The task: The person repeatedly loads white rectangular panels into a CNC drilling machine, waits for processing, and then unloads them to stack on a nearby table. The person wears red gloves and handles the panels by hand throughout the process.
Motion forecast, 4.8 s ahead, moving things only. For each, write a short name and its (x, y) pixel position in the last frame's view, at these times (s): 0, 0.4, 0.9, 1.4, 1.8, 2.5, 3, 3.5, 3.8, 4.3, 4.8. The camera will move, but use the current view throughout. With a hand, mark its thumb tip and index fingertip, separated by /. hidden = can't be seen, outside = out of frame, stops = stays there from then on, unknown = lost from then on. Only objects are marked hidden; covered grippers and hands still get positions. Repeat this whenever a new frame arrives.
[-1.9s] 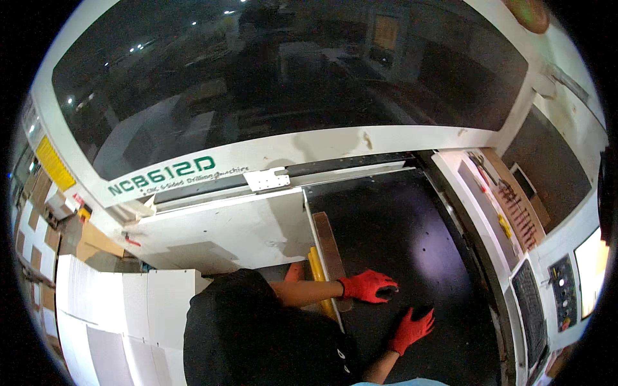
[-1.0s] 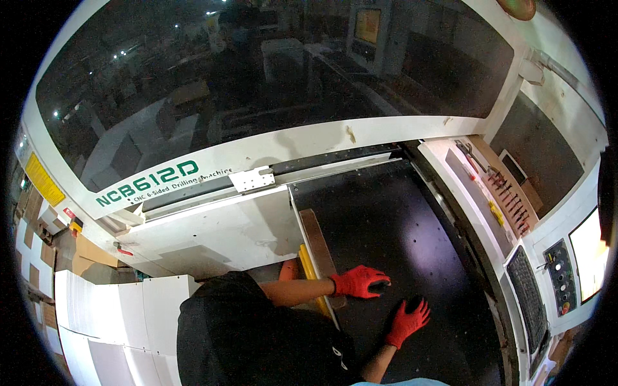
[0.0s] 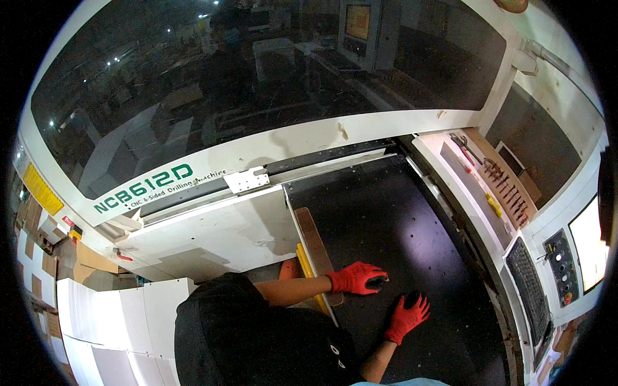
white panel with rectangular cutout: hidden hidden hidden hidden (399, 172) (422, 204) (441, 302) (448, 344) (449, 338) stops
white panel with rectangular groove: hidden hidden hidden hidden hidden hidden (397, 232) (390, 267) (394, 269) (416, 235) (425, 227)
left hand: (376, 293)/(387, 276) (377, 293)/(388, 277) (375, 294)/(386, 277) (375, 294)/(386, 277) (374, 291)/(386, 276) (380, 185)/(373, 174) (359, 215)/(354, 196) (350, 253)/(341, 230) (361, 249)/(345, 225) (213, 292)/(184, 286) (190, 307)/(181, 301)

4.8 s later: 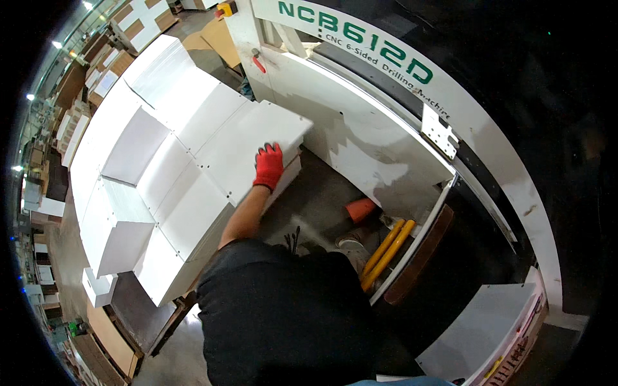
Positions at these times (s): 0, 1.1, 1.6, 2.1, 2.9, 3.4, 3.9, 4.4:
white panel with rectangular groove: (478, 330) (463, 286) (488, 275) (497, 265) (506, 262) stops
plain white panel: (255, 150) (475, 293) hidden hidden hidden hidden hidden hidden
left hand: (274, 156)/(272, 144) (454, 263)/(454, 233) (478, 261)/(480, 235) (502, 243)/(503, 220) (501, 255)/(501, 234) (498, 251)/(500, 227) stops
right hand: (456, 378)/(460, 385) (409, 307)/(424, 311) (451, 286)/(465, 294) (482, 262)/(491, 278) (484, 269)/(486, 293) (479, 264)/(487, 288) stops

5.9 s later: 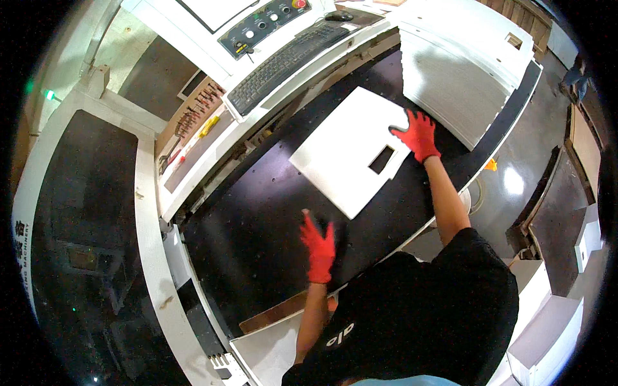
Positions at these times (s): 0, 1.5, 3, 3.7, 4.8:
white panel with rectangular cutout: (352, 150) (475, 30) (470, 23) stops
small white rectangular offcut: (394, 171) (373, 191) (469, 195) hidden hidden
left hand: (329, 227)/(304, 214) (382, 205)/(379, 184) (390, 233)/(390, 205) (340, 218)/(319, 211) (294, 252)/(276, 247)
right hand: (393, 131)/(409, 110) (527, 76)/(526, 70) (474, 192)/(489, 201) (325, 226)/(317, 212) (284, 261)/(283, 253)

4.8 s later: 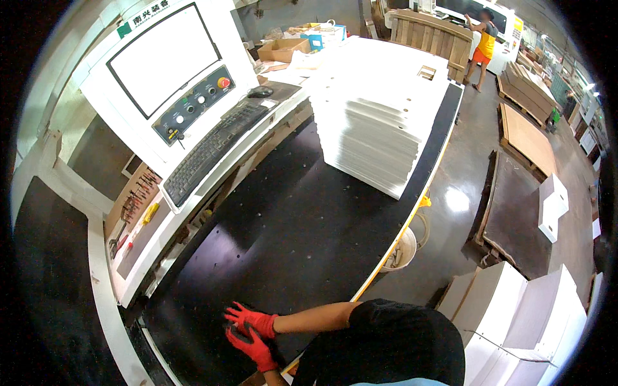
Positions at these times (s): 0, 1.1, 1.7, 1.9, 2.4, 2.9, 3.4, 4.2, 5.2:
left hand: (249, 327)/(231, 325) (259, 315)/(247, 299) (270, 276)/(254, 257) (265, 272)/(244, 257) (256, 275)/(244, 272) (241, 277)/(231, 282) (241, 271)/(233, 272) (251, 291)/(239, 287) (260, 320)/(240, 316)
right hand: (242, 336)/(240, 329) (247, 326)/(237, 326) (244, 302)/(233, 307) (242, 297)/(231, 303) (247, 286)/(233, 292) (252, 280)/(236, 286) (247, 269)/(233, 278) (241, 282)/(231, 292) (249, 304)/(241, 313)

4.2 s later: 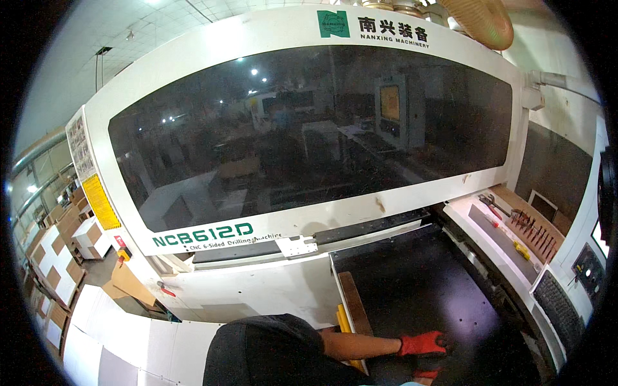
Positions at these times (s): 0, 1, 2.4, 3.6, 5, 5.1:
left hand: (444, 353)/(448, 341) (418, 355)/(429, 339) outside (427, 385)/outside outside outside
right hand: (453, 344)/(447, 333) (433, 348)/(427, 338) (426, 369)/(420, 362) outside/(433, 380) stops

